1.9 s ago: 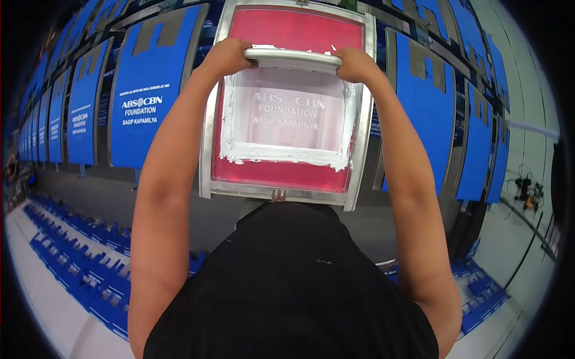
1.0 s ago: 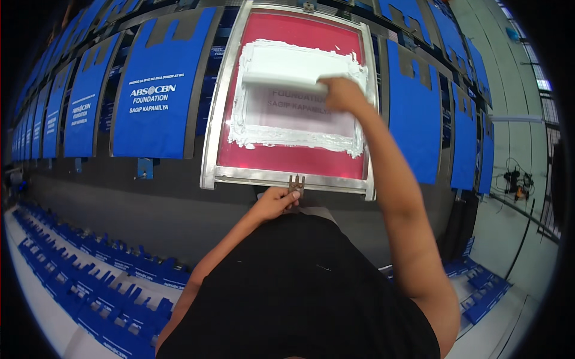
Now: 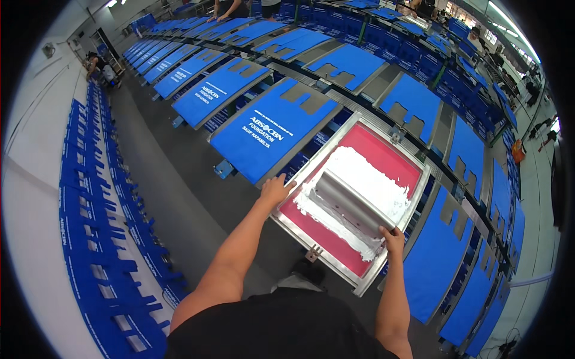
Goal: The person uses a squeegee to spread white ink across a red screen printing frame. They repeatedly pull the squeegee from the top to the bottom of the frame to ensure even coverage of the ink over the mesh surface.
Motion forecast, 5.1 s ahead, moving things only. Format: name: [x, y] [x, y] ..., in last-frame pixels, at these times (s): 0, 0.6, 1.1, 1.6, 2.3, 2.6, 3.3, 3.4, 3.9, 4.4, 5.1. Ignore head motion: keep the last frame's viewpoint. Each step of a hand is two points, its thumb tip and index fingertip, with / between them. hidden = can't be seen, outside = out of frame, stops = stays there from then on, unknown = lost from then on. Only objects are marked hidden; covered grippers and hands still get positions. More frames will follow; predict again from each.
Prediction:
metal-handled squeegee: [356, 203] [359, 215] [358, 211] [357, 213] [340, 235] [370, 193] [341, 236] [337, 241] [365, 195] [371, 188] [368, 190]
red screen printing frame: [353, 197] [363, 199] [362, 200] [357, 208] [365, 197] stops
left hand: [294, 183]/[285, 179] [301, 193]/[299, 186] [298, 190]/[293, 183] [301, 190]/[296, 185] [314, 216]/[321, 211] [345, 175]/[351, 170] [309, 223]/[319, 217] [307, 226]/[318, 220] [341, 180]/[345, 175] [349, 175]/[352, 168] [346, 180]/[347, 170]
right hand: [381, 228]/[384, 226] [387, 235]/[391, 232] [385, 232]/[390, 228] [384, 234]/[388, 230] [362, 262]/[362, 251] [397, 214]/[394, 208] [365, 260]/[366, 249] [360, 266]/[362, 254] [387, 217]/[386, 210] [393, 209]/[391, 201] [391, 213]/[391, 204]

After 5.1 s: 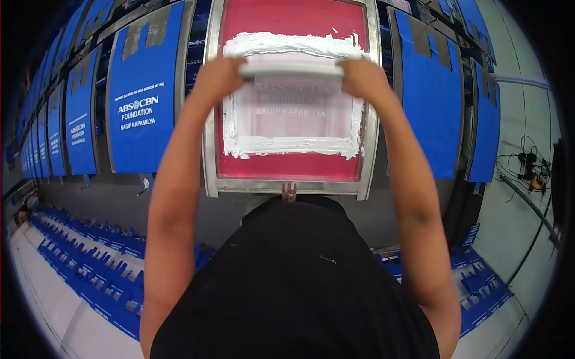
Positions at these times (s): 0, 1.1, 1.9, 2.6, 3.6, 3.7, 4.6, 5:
metal-handled squeegee: [292, 70] [295, 54] [282, 26] [290, 142] [320, 116] [318, 115] [309, 110] [309, 111]
red screen printing frame: [292, 89] [292, 89] [289, 87] [289, 86] [308, 90] [306, 90] [302, 99] [299, 93]
left hand: [251, 78]/[243, 65] [254, 60]/[251, 51] [295, 201]/[294, 214] [293, 189]/[289, 201] [222, 131]/[220, 121] [221, 131]/[220, 121] [218, 126]/[217, 118] [225, 129]/[214, 117]
right hand: [347, 82]/[339, 67] [348, 64]/[338, 53] [327, 33]/[313, 19] [344, 150]/[345, 132] [372, 132]/[375, 119] [371, 132]/[373, 118] [362, 121]/[365, 108] [361, 125]/[364, 112]

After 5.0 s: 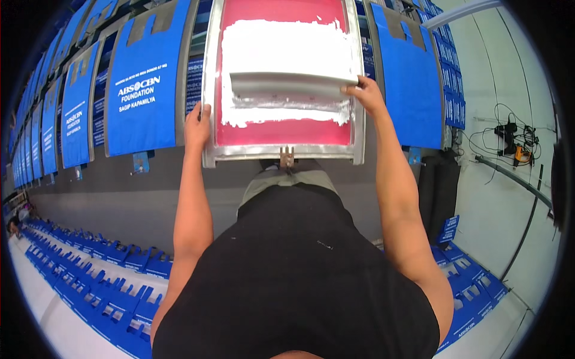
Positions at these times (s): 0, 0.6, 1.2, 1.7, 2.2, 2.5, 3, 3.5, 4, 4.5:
metal-handled squeegee: [294, 87] [288, 48] [292, 120] [286, 53] [288, 93] [286, 71] [284, 46] [285, 36] [287, 66] [278, 18]
left hand: [212, 108]/[199, 99] [243, 57]/[245, 48] [247, 131]/[251, 116] [245, 58]/[248, 52] [243, 98]/[250, 85] [243, 84]/[244, 74] [247, 55]/[246, 46] [247, 44]/[246, 38] [245, 72]/[250, 64] [264, 123]/[252, 124]
right hand: [345, 93]/[345, 84] [339, 57]/[333, 51] [340, 127]/[332, 116] [328, 59]/[324, 54] [332, 98]/[324, 87] [337, 83]/[325, 73] [331, 59]/[324, 51] [327, 47]/[321, 40] [331, 77]/[326, 69] [332, 24]/[321, 18]

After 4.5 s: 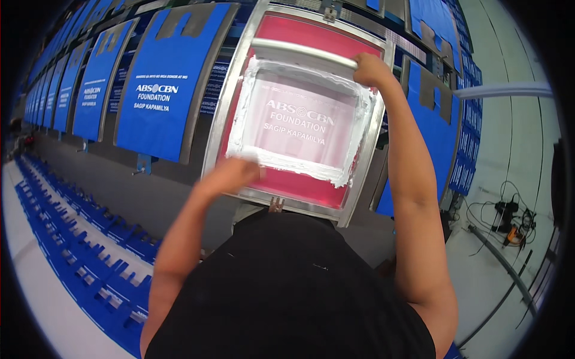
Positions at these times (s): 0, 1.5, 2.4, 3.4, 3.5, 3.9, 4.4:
metal-handled squeegee: [307, 55] [290, 127] [420, 178] [418, 170] [418, 171] [414, 194] [420, 197]
red screen printing frame: [298, 110] [307, 116] [429, 168] [428, 170] [428, 167] [431, 168] [425, 160]
left hand: [263, 171]/[252, 167] [204, 143]/[199, 141] [357, 177]/[349, 167] [364, 168]/[355, 159] [362, 166]/[351, 157] [373, 231]/[366, 229] [377, 223]/[370, 223]
right hand: [360, 77]/[352, 66] [333, 141]/[339, 134] [445, 192]/[445, 183] [444, 183]/[444, 173] [443, 183]/[443, 174] [434, 206]/[435, 194] [431, 202]/[429, 194]

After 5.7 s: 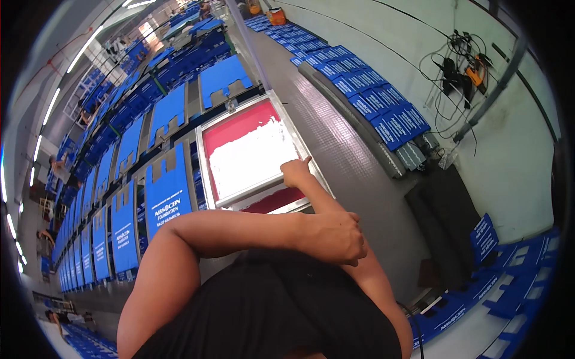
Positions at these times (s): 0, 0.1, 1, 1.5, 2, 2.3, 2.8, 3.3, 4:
metal-handled squeegee: [258, 188] [255, 188] [269, 180] [261, 191] [259, 195] [262, 190] [247, 161] [262, 193] [242, 147]
left hand: [349, 260]/[346, 251] [337, 249]/[330, 240] [223, 313]/[224, 317] [251, 236]/[243, 236] [236, 213]/[230, 201] [231, 204]/[231, 198] [226, 178]/[225, 171] [236, 211]/[234, 203] [222, 164]/[221, 161]
right hand: [291, 178]/[288, 175] [291, 177]/[288, 174] [301, 163]/[297, 159] [296, 174]/[292, 169] [302, 182]/[295, 177] [302, 180]/[295, 176] [277, 150]/[272, 149] [298, 182]/[288, 177] [271, 139]/[267, 137]

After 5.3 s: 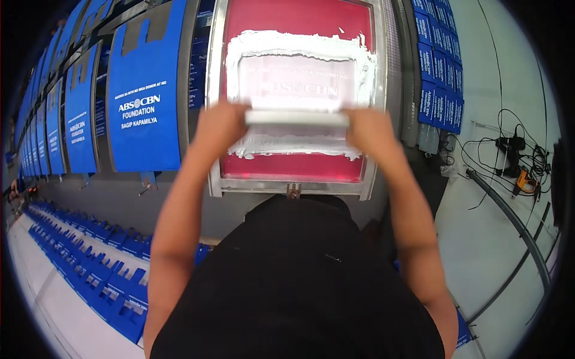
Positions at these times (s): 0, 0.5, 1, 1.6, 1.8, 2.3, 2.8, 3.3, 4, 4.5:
metal-handled squeegee: [296, 118] [296, 65] [300, 53] [300, 54] [297, 31] [287, 28] [293, 146] [303, 134] [396, 128] [464, 125]
red screen printing frame: [296, 89] [296, 89] [296, 89] [296, 89] [296, 89] [296, 87] [302, 82] [298, 85] [375, 91] [453, 100]
left hand: [244, 125]/[247, 110] [254, 79]/[248, 68] [257, 65]/[252, 55] [258, 65]/[254, 54] [251, 39]/[240, 18] [296, 200]/[298, 205] [303, 206]/[302, 215] [295, 195]/[285, 199] [299, 148]/[281, 131] [436, 104]/[420, 87]
right hand: [353, 129]/[341, 114] [350, 87]/[341, 73] [349, 72]/[341, 60] [349, 71]/[340, 59] [355, 41]/[338, 29] [337, 33]/[324, 20] [340, 155]/[326, 137] [364, 145]/[365, 130] [446, 151]/[447, 132] [493, 157]/[494, 144]

